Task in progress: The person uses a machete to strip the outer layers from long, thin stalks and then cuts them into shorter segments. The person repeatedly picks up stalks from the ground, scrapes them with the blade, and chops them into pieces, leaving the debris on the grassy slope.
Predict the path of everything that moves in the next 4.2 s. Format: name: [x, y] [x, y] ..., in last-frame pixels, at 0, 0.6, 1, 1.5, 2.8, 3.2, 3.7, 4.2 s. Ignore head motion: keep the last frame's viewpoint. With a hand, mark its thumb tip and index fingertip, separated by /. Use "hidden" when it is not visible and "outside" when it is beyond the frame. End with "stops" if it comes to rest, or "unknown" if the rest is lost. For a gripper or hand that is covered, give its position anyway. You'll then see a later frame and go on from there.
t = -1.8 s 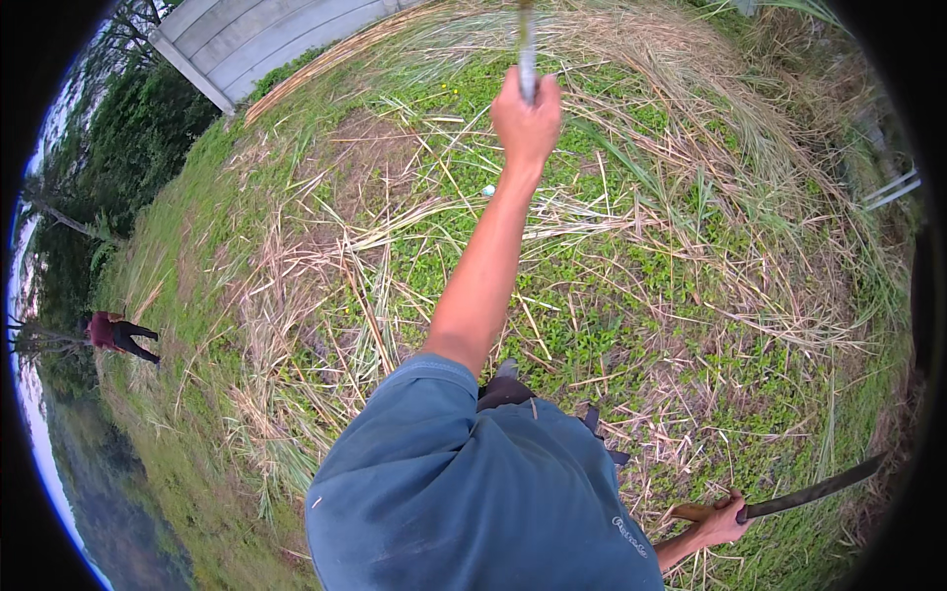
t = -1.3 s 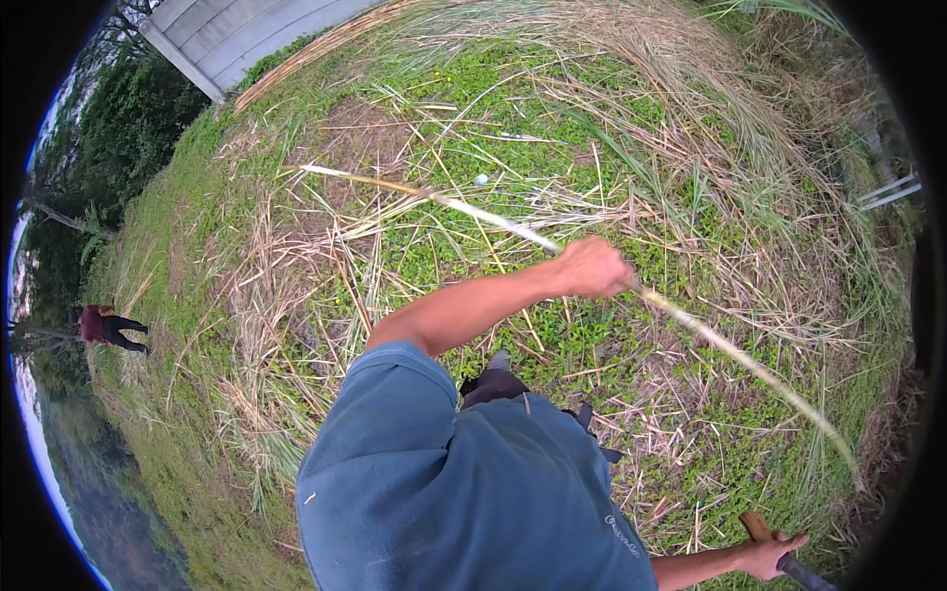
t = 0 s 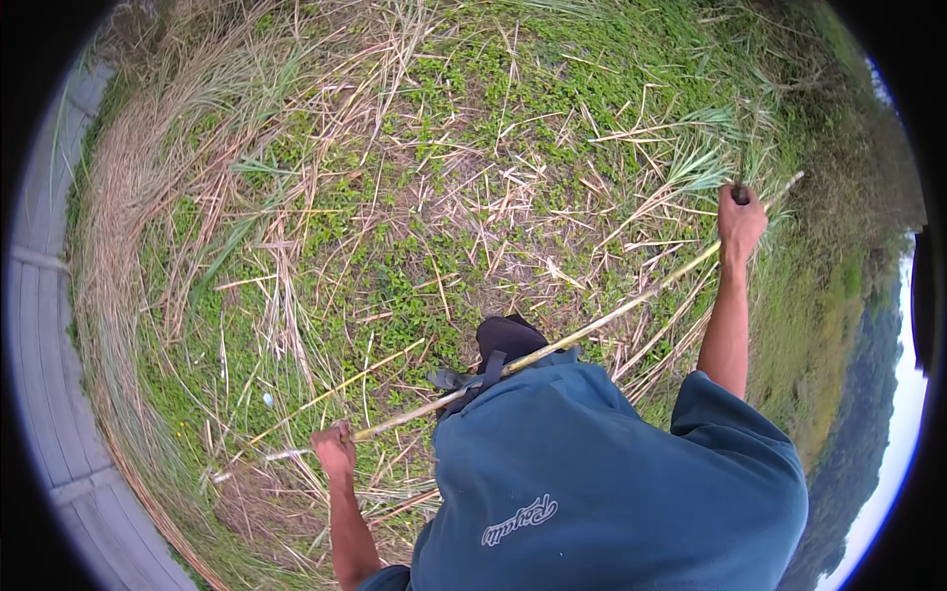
machete with wooden handle: [741, 183] [671, 215] [679, 208] [644, 240] [448, 254] [502, 236] [455, 303] [486, 355]
yellow-green cane stalk: [503, 372] [431, 397] [423, 387] [384, 380] [323, 379] stops
tan jointed cane stalk: hidden hidden hidden hidden [432, 474] [432, 474] [589, 387] [578, 365]
left hand: [341, 426]/[342, 441] [325, 443]/[330, 460] [380, 427]/[379, 422] [389, 400]/[388, 398] [535, 424]/[542, 421] [600, 383]/[606, 372] [594, 391]/[596, 389] [593, 385]/[591, 385]
right hand: [729, 186]/[738, 186] [670, 209]/[677, 234] [647, 220]/[643, 235] [636, 249]/[638, 237] [474, 261]/[474, 257] [512, 215]/[510, 210] [467, 303]/[465, 296] [513, 333]/[508, 327]

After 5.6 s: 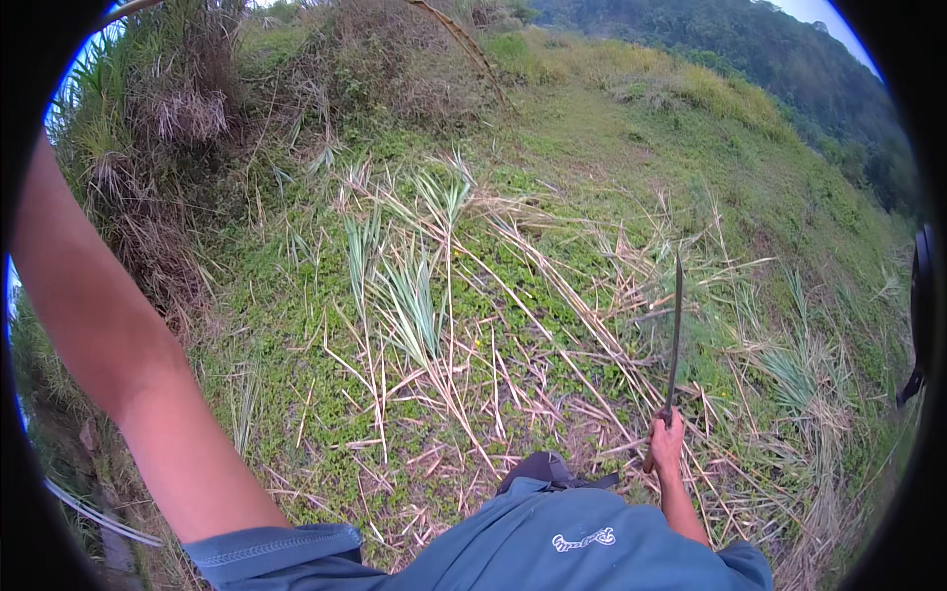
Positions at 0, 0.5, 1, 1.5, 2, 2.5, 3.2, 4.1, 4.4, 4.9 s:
machete with wooden handle: [673, 369] [734, 16] outside [538, 150] [590, 160] [686, 28] [522, 179] [508, 178] hidden hidden
tan jointed cane stalk: hidden [211, 39] [289, 16] [361, 68] [391, 72] [374, 70] [264, 217] [411, 387] [424, 434] [484, 567]
right hand: [658, 421]/[656, 419] [670, 21]/[669, 24] outside [538, 174]/[544, 178] [583, 187]/[585, 193] [624, 50]/[625, 54] [501, 187]/[505, 204] [492, 157]/[499, 156] [464, 202]/[471, 200] [444, 336]/[452, 327]

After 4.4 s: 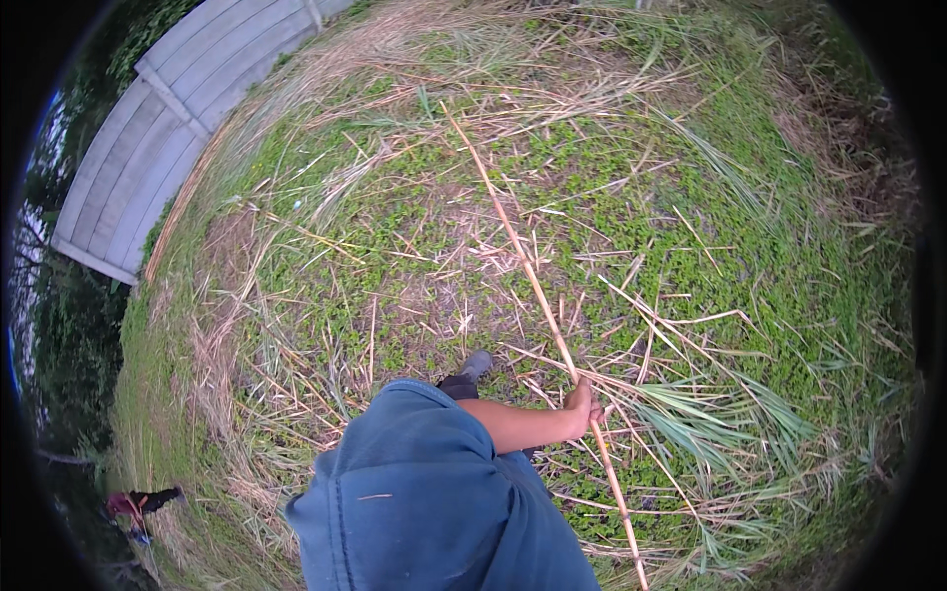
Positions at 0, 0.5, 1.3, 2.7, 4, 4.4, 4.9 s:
machete with wooden handle: hidden hidden hidden [369, 274] [413, 454] [454, 454] [343, 478]
tan jointed cane stalk: [559, 340] [419, 268] [354, 228] [252, 232] stops
bunch of leafy stalks: [564, 550] [564, 550] [564, 550] [564, 550] [564, 550] [479, 458] [461, 509]
left hand: [587, 379]/[586, 394] [438, 281]/[445, 288] [365, 229]/[370, 233] [303, 258]/[305, 266] [392, 273]/[389, 270] [415, 247]/[412, 242] [415, 380]/[417, 378]
right hand: [671, 578]/[664, 584] [612, 444]/[611, 457] [537, 315]/[545, 338] [348, 294]/[353, 302] [388, 428]/[386, 432] [437, 439]/[435, 441] [335, 440]/[330, 441]

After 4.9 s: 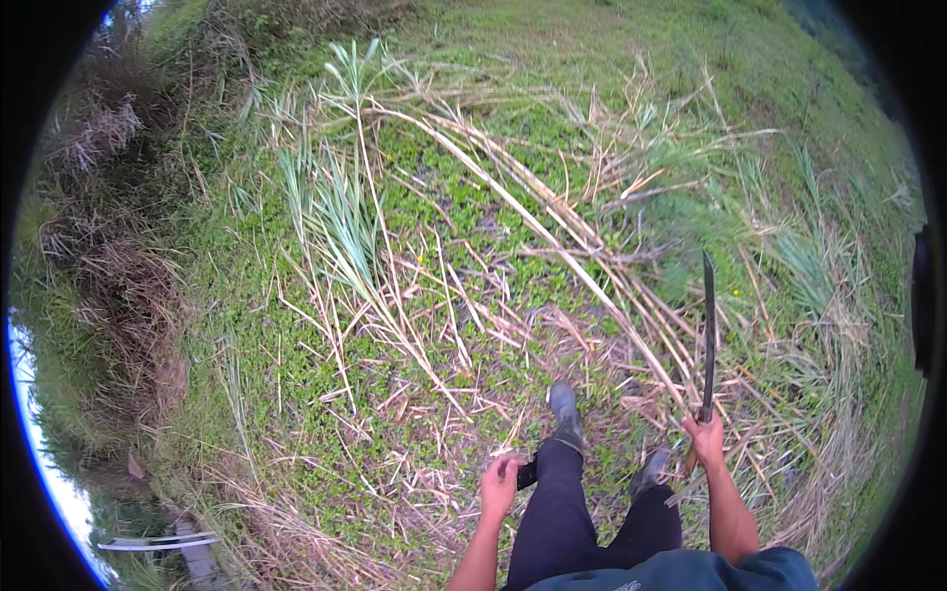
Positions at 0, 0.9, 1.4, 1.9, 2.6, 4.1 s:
machete with wooden handle: [709, 358] hidden [787, 565] [757, 549] hidden outside
bunch of leafy stalks: [570, 259] [685, 356] [735, 478] [822, 405] [870, 405] outside
left hand: [514, 462]/[517, 459] [452, 140]/[473, 144] [733, 390]/[734, 408] [858, 327]/[846, 354] [900, 353]/[868, 400] outside

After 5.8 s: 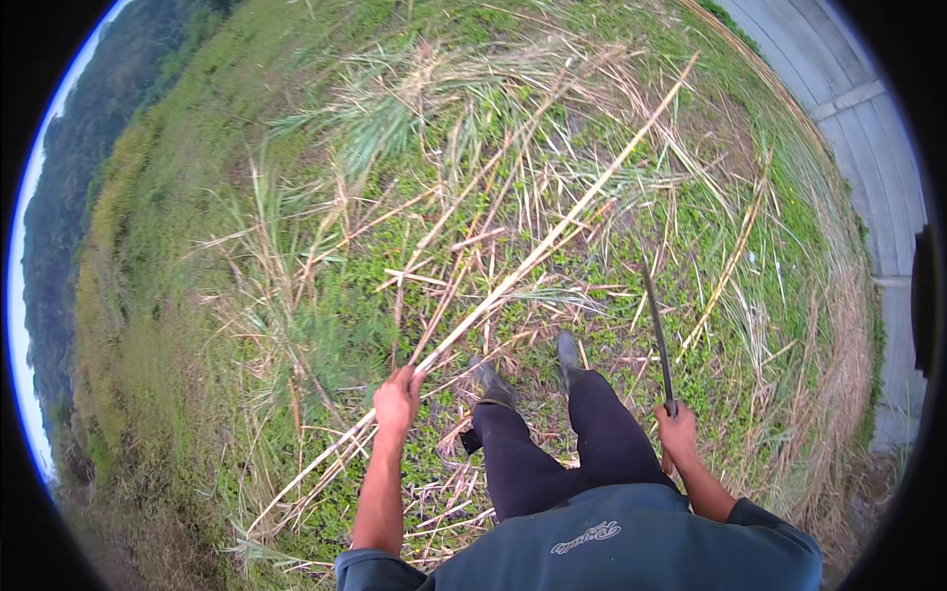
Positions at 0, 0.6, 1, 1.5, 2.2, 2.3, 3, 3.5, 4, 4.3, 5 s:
machete with wooden handle: [661, 355] [803, 214] [839, 171] [746, 186] [632, 333] [632, 345] [574, 369] [534, 410] [434, 589] outside [587, 555]
pair of long bare stalks: [466, 325] [486, 466] [453, 525] [450, 452] [439, 404] [436, 402] [313, 391] [273, 440] [324, 449] [306, 441] [351, 483]
left hand: [424, 372]/[415, 373] [590, 401]/[581, 395] [363, 548]/[365, 556] [451, 450]/[433, 454] [482, 399]/[454, 393] [483, 397]/[456, 389] [354, 415]/[321, 400] [301, 467]/[280, 461] [390, 481]/[367, 475] [376, 484]/[357, 478] [346, 506]/[338, 503]
right hand: [658, 406]/[664, 414] [756, 223]/[746, 225] [808, 147]/[797, 153] [730, 244]/[727, 253] [664, 402]/[672, 396] [662, 404]/[670, 397] [608, 449]/[617, 436] [578, 481]/[593, 472] outside outside [570, 563]/[565, 565]

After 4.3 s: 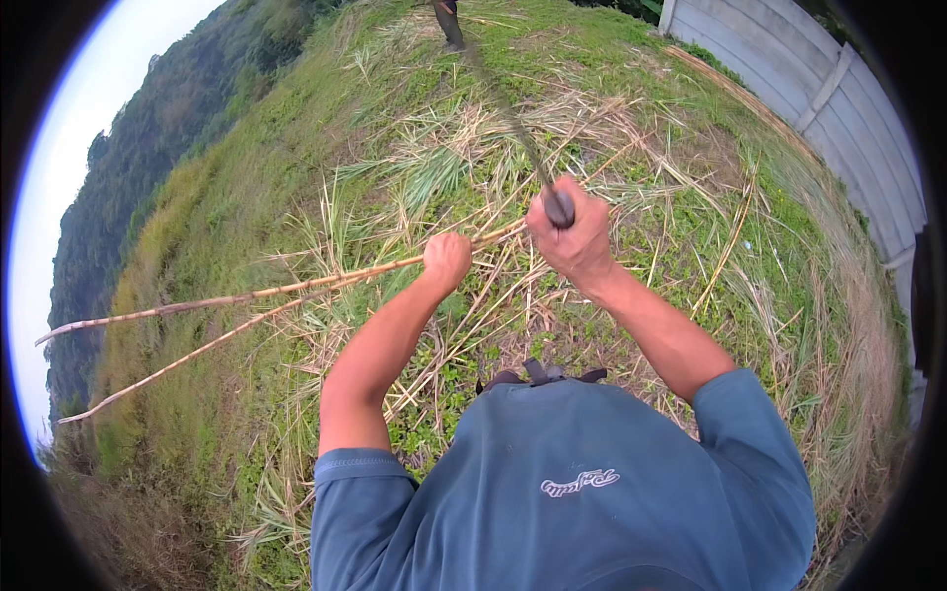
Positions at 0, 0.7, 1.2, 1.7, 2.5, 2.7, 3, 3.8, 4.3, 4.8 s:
machete with wooden handle: [521, 133] [642, 477] [637, 430] [641, 457] [663, 439] [670, 431] [720, 391] [775, 265] [719, 249] [733, 227]
pair of long bare stalks: [414, 262] [417, 381] [421, 382] [461, 323] hidden hidden hidden hidden hidden hidden
short yellowish cane segment: hidden [586, 263] [586, 263] [570, 279] [693, 187] [693, 172] [717, 177] [764, 204] [762, 181] [759, 187]
left hand: [472, 241]/[457, 249] [413, 380]/[403, 385] [415, 404]/[407, 400] [538, 355]/[530, 354] [631, 249]/[618, 264] [640, 236]/[628, 250] [688, 239]/[686, 246] [733, 263]/[736, 274] [753, 245]/[754, 246] [759, 246]/[761, 248]
right hand: [534, 203]/[545, 207] [625, 487]/[620, 494] [632, 461]/[632, 473] [635, 486]/[635, 495] [638, 461]/[629, 475] [642, 459]/[634, 472] [707, 422]/[700, 439] [777, 283]/[777, 284] [769, 282]/[771, 273] [770, 268]/[774, 267]

